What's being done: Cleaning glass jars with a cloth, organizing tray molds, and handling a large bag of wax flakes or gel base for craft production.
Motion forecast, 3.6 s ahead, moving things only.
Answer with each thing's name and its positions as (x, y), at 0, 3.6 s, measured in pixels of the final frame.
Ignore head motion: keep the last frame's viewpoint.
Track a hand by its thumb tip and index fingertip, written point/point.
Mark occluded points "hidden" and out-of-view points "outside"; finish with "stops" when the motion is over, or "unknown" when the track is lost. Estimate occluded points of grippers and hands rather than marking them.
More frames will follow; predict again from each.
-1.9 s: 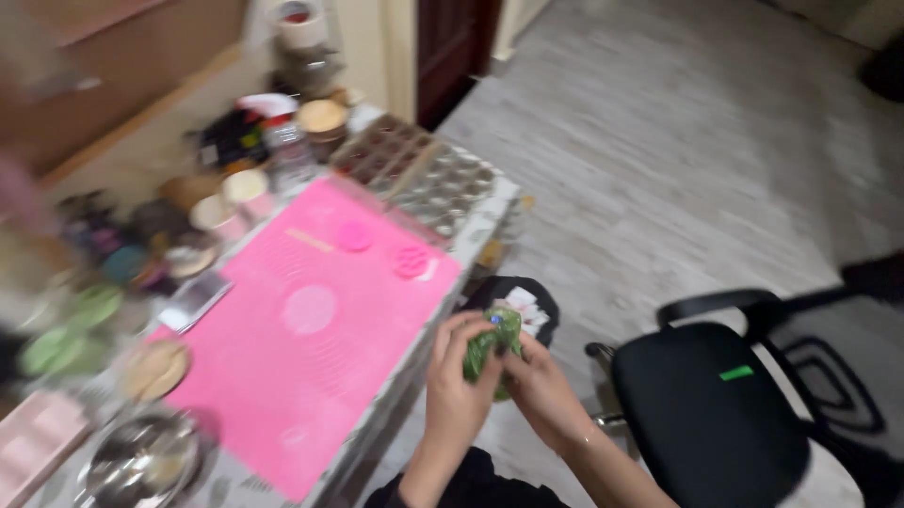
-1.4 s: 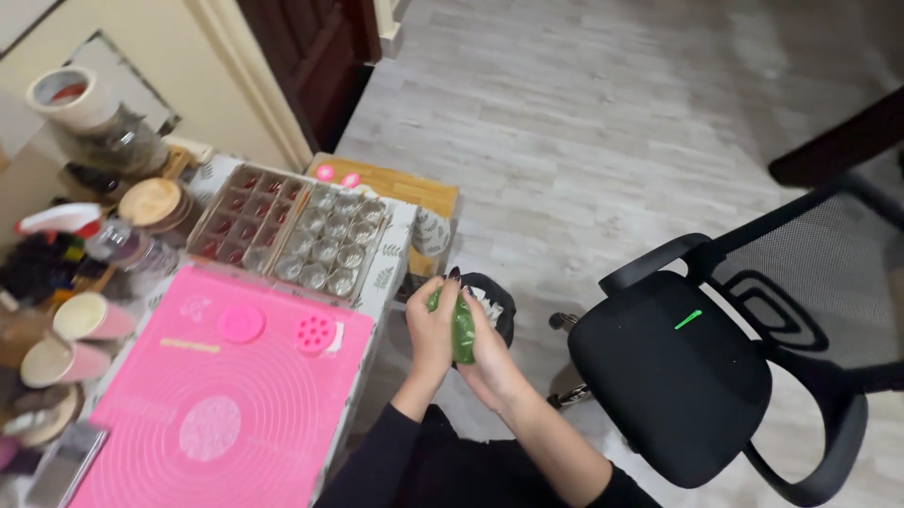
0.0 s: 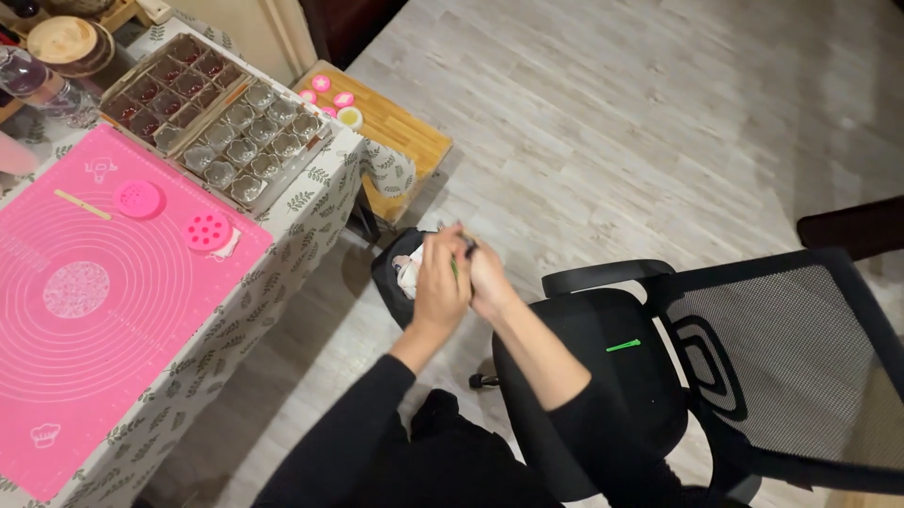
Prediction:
right hand: (461, 236)/(445, 234) (240, 202)/(236, 201)

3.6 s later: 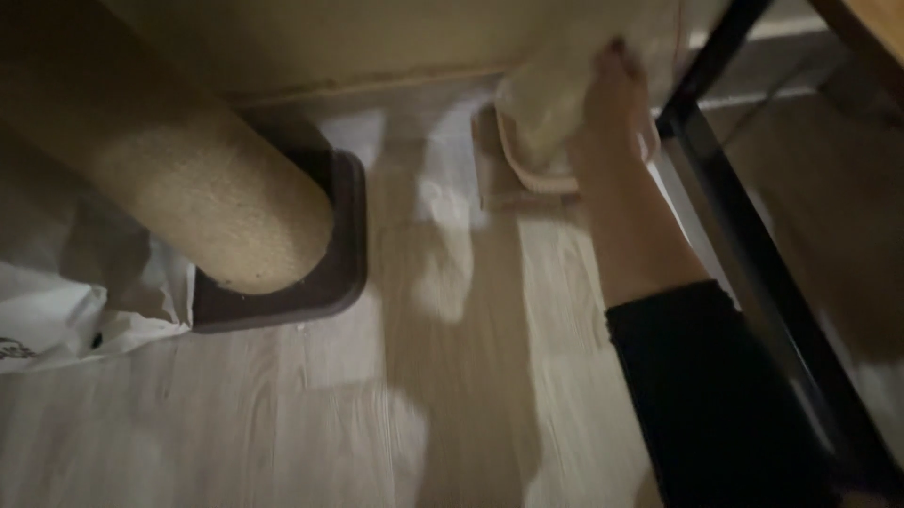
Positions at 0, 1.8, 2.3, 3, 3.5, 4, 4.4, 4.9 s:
clear zip bag with red seal: (565, 85) (711, 482) hidden hidden hidden outside outside hidden
clear bag of gel wax: (551, 102) outside hidden hidden hidden outside outside hidden
crumpled clear plastic wrapper: hidden hidden hidden hidden outside (494, 390) (545, 230) hidden
right hand: (615, 56)/(601, 56) outside unknown

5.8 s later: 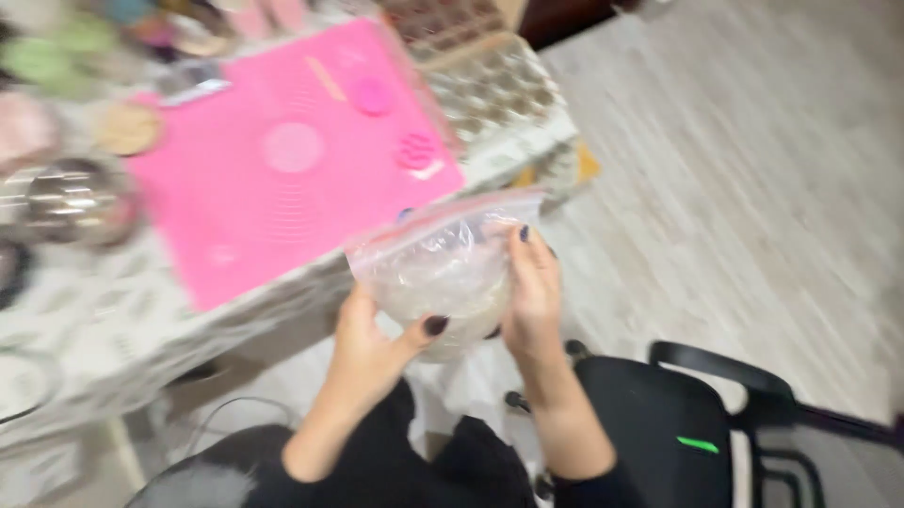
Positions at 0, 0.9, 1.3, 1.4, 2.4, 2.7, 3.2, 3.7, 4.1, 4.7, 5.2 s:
clear zip bag with red seal: (441, 275) (306, 176) (230, 169) (197, 167) (91, 150) (78, 162) (66, 160) (86, 167) (122, 165) (64, 155) (49, 157)
clear bag of gel wax: (441, 294) hidden hidden hidden hidden hidden hidden hidden (139, 177) (65, 169) (58, 162)
left hand: (436, 310)/(407, 239) (248, 165)/(278, 170) (160, 127)/(199, 142) (126, 109)/(157, 121) (73, 136)/(91, 151) (58, 143)/(85, 155) (58, 148)/(75, 156) (85, 148)/(122, 170) (94, 162)/(125, 156) (17, 174)/(10, 206) (5, 163)/(15, 193)
right hand: (523, 237)/(497, 231) (365, 170)/(356, 166) (245, 168)/(261, 179) (221, 164)/(237, 177) (132, 169)/(148, 184) (108, 166)/(113, 186) (107, 162)/(120, 170) (104, 164)/(115, 180) (168, 146)/(155, 160) (131, 126)/(156, 127) (83, 191)/(98, 171)

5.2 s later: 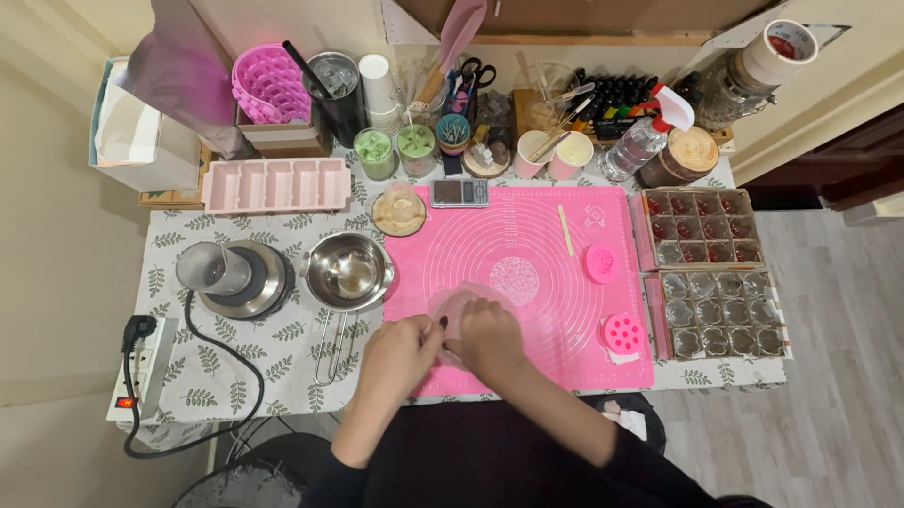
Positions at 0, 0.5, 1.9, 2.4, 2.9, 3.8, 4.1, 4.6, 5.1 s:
clear zip bag with red seal: (459, 322) (474, 331) (535, 270) (500, 302) (465, 305) (484, 357) stops
clear bag of gel wax: (469, 335) (475, 336) (517, 305) (688, 302) (593, 278) (513, 273) (513, 263) (508, 257) (521, 253)
left hand: (438, 325)/(429, 346) (447, 333)/(435, 350) (444, 274)/(458, 290) (417, 299)/(429, 312) (431, 326)/(403, 324) (451, 277)/(484, 266) (450, 274)/(486, 262) (442, 279)/(468, 260) (478, 302)/(465, 258)
right hand: (449, 334)/(466, 322) (486, 320)/(494, 319) (628, 274)/(606, 274) (813, 243)/(793, 260) (674, 235)/(647, 242) (588, 216)/(575, 186) (553, 277)/(548, 238) (566, 279)/(566, 244) (527, 296)/(516, 254)

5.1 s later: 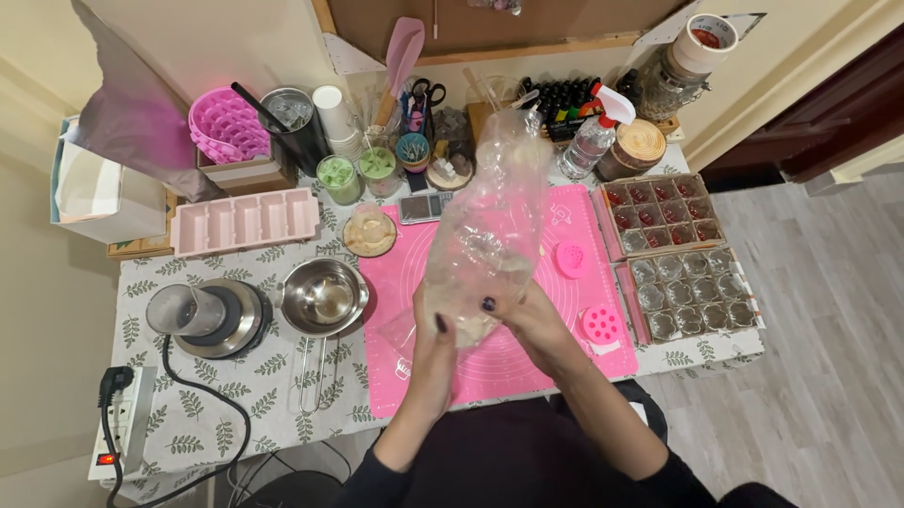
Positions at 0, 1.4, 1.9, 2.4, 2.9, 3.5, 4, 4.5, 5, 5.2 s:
clear bag of gel wax: (480, 261) (471, 292) (474, 296) (460, 298) (462, 282) (464, 289) (476, 288) (484, 286) (480, 284) (473, 288)
left hand: (444, 314)/(430, 274) (463, 333)/(462, 309) (461, 329)/(465, 306) (456, 338)/(458, 312) (434, 318)/(443, 302) (456, 346)/(453, 301) (462, 350)/(465, 293) (485, 341)/(466, 284) (493, 341)/(463, 285) (478, 340)/(460, 289)
right hand: (490, 301)/(478, 263) (494, 322)/(481, 303) (497, 319)/(485, 301) (488, 334)/(481, 290) (500, 306)/(485, 283) (510, 341)/(489, 297) (505, 328)/(488, 302) (513, 310)/(498, 302) (510, 305)/(505, 312) (506, 305)/(506, 314)

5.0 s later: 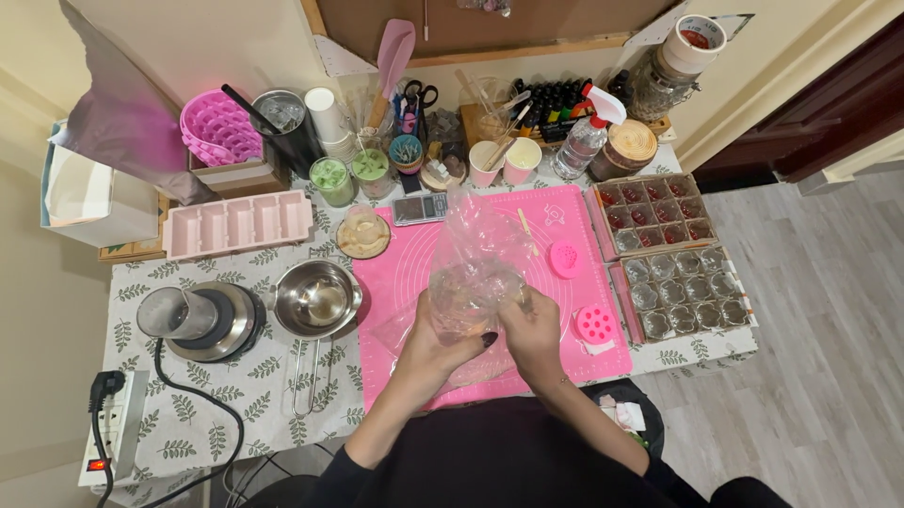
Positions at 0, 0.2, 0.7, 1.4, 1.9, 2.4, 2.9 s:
clear bag of gel wax: (475, 282) (468, 286) (462, 301) (458, 314) (468, 307) (458, 300) (454, 287)
left hand: (487, 340)/(458, 283) (472, 339)/(455, 287) (448, 340)/(453, 304) (439, 332)/(448, 303) (447, 323)/(450, 280) (439, 320)/(434, 271) (433, 300)/(432, 263)
right hand: (505, 304)/(500, 311) (500, 303)/(501, 313) (492, 310)/(504, 333) (487, 322)/(496, 329) (506, 311)/(502, 331) (496, 318)/(495, 320) (494, 297)/(486, 312)

